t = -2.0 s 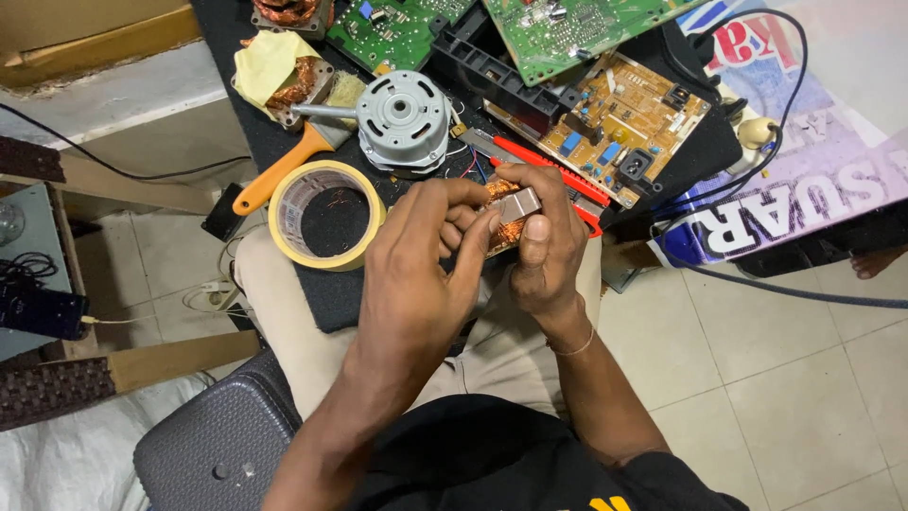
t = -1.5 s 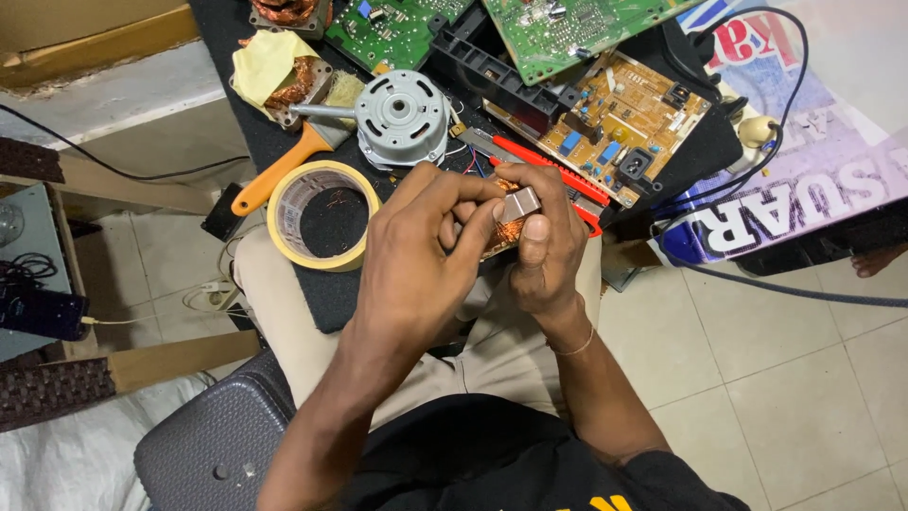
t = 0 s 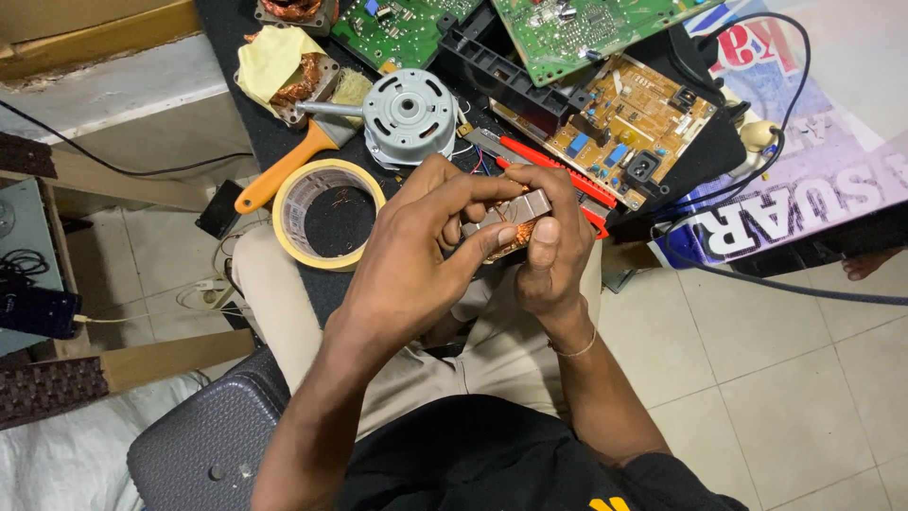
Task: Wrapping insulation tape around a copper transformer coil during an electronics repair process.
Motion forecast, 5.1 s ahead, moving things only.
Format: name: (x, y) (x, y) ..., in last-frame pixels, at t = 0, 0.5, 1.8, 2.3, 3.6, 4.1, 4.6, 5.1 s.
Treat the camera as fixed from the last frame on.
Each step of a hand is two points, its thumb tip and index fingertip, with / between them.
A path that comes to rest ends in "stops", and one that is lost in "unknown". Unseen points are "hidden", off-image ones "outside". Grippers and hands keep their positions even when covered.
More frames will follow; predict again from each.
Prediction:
left hand: (506, 230)/(518, 191) (513, 232)/(505, 216) (494, 217)/(507, 209) (490, 224)/(493, 188) (502, 233)/(497, 226) (506, 226)/(506, 221) (495, 228)/(484, 184) (497, 230)/(480, 198)

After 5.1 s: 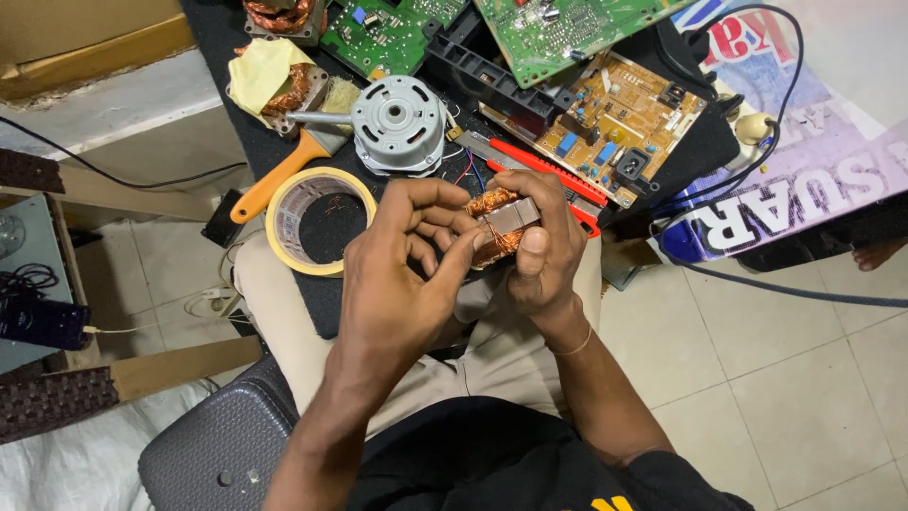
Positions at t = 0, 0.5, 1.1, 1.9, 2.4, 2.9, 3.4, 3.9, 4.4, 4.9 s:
left hand: (481, 231)/(462, 200) (455, 204)/(438, 178) (453, 202)/(423, 146) (464, 187)/(473, 190) (475, 230)/(454, 219) (476, 233)/(483, 227) (456, 232)/(463, 230) (479, 240)/(488, 235) (475, 236)/(485, 232) (470, 233)/(477, 233)

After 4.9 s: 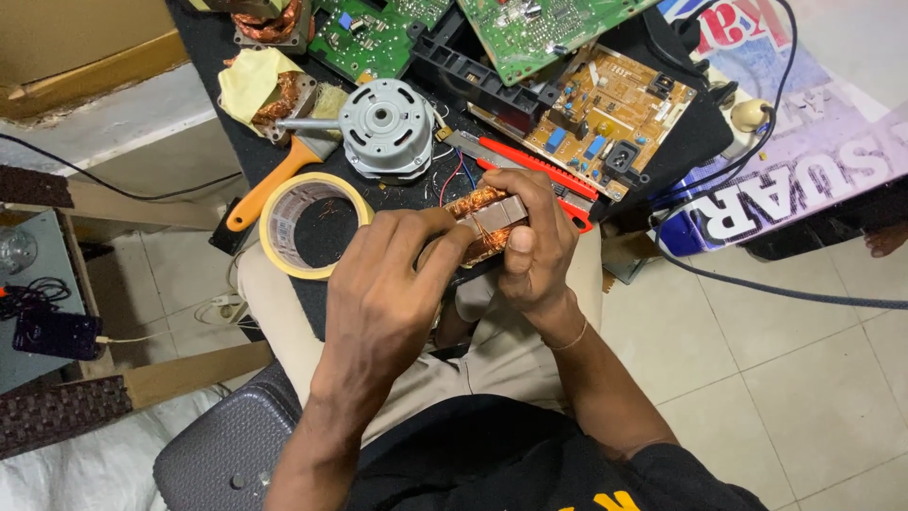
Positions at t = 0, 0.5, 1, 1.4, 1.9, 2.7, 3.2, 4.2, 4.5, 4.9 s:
left hand: (454, 232)/(461, 232) (450, 228)/(452, 245) (468, 227)/(475, 232) (480, 229)/(482, 227) (483, 233)/(491, 211) (476, 240)/(490, 214) (494, 235)/(490, 227) (457, 236)/(455, 236) (457, 235)/(457, 231) (466, 240)/(462, 231)

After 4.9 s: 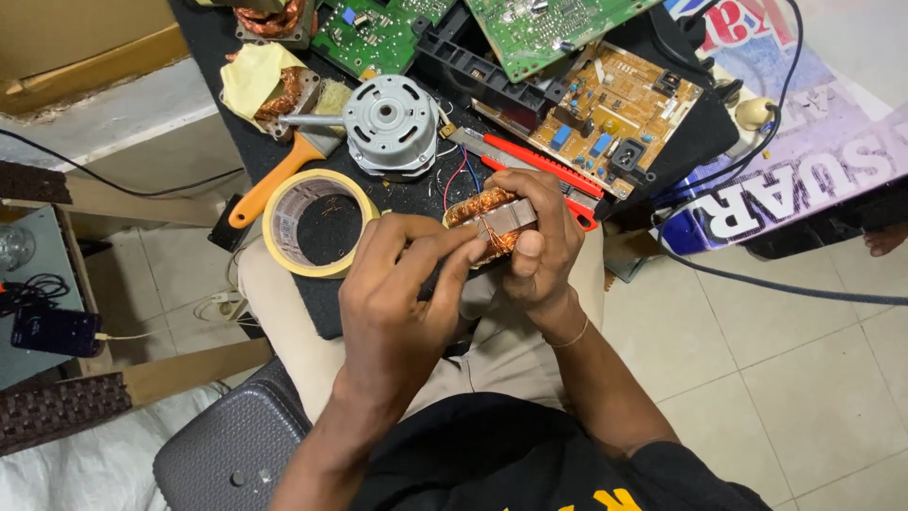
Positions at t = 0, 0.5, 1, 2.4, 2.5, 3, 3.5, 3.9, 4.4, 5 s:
left hand: (475, 237)/(471, 228) (476, 233)/(472, 224) (476, 224)/(463, 232) (459, 236)/(470, 218) (462, 237)/(471, 227) (485, 225)/(472, 234) (479, 229)/(471, 235) (475, 233)/(467, 229) (472, 233)/(458, 242) (482, 238)/(460, 242)

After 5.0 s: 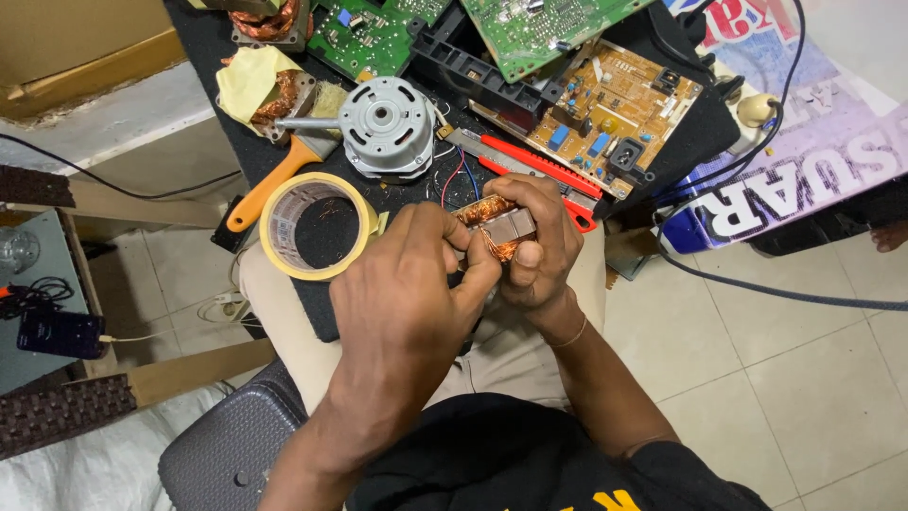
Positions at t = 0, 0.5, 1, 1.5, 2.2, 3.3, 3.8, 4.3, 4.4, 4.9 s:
left hand: (478, 241)/(456, 245) (473, 243)/(461, 255) (465, 254)/(466, 251) (479, 251)/(469, 248) (470, 240)/(472, 234) (440, 189)/(446, 200) (453, 180)/(452, 200) (488, 268)/(488, 268) (494, 273)/(491, 271) (471, 269)/(471, 274)

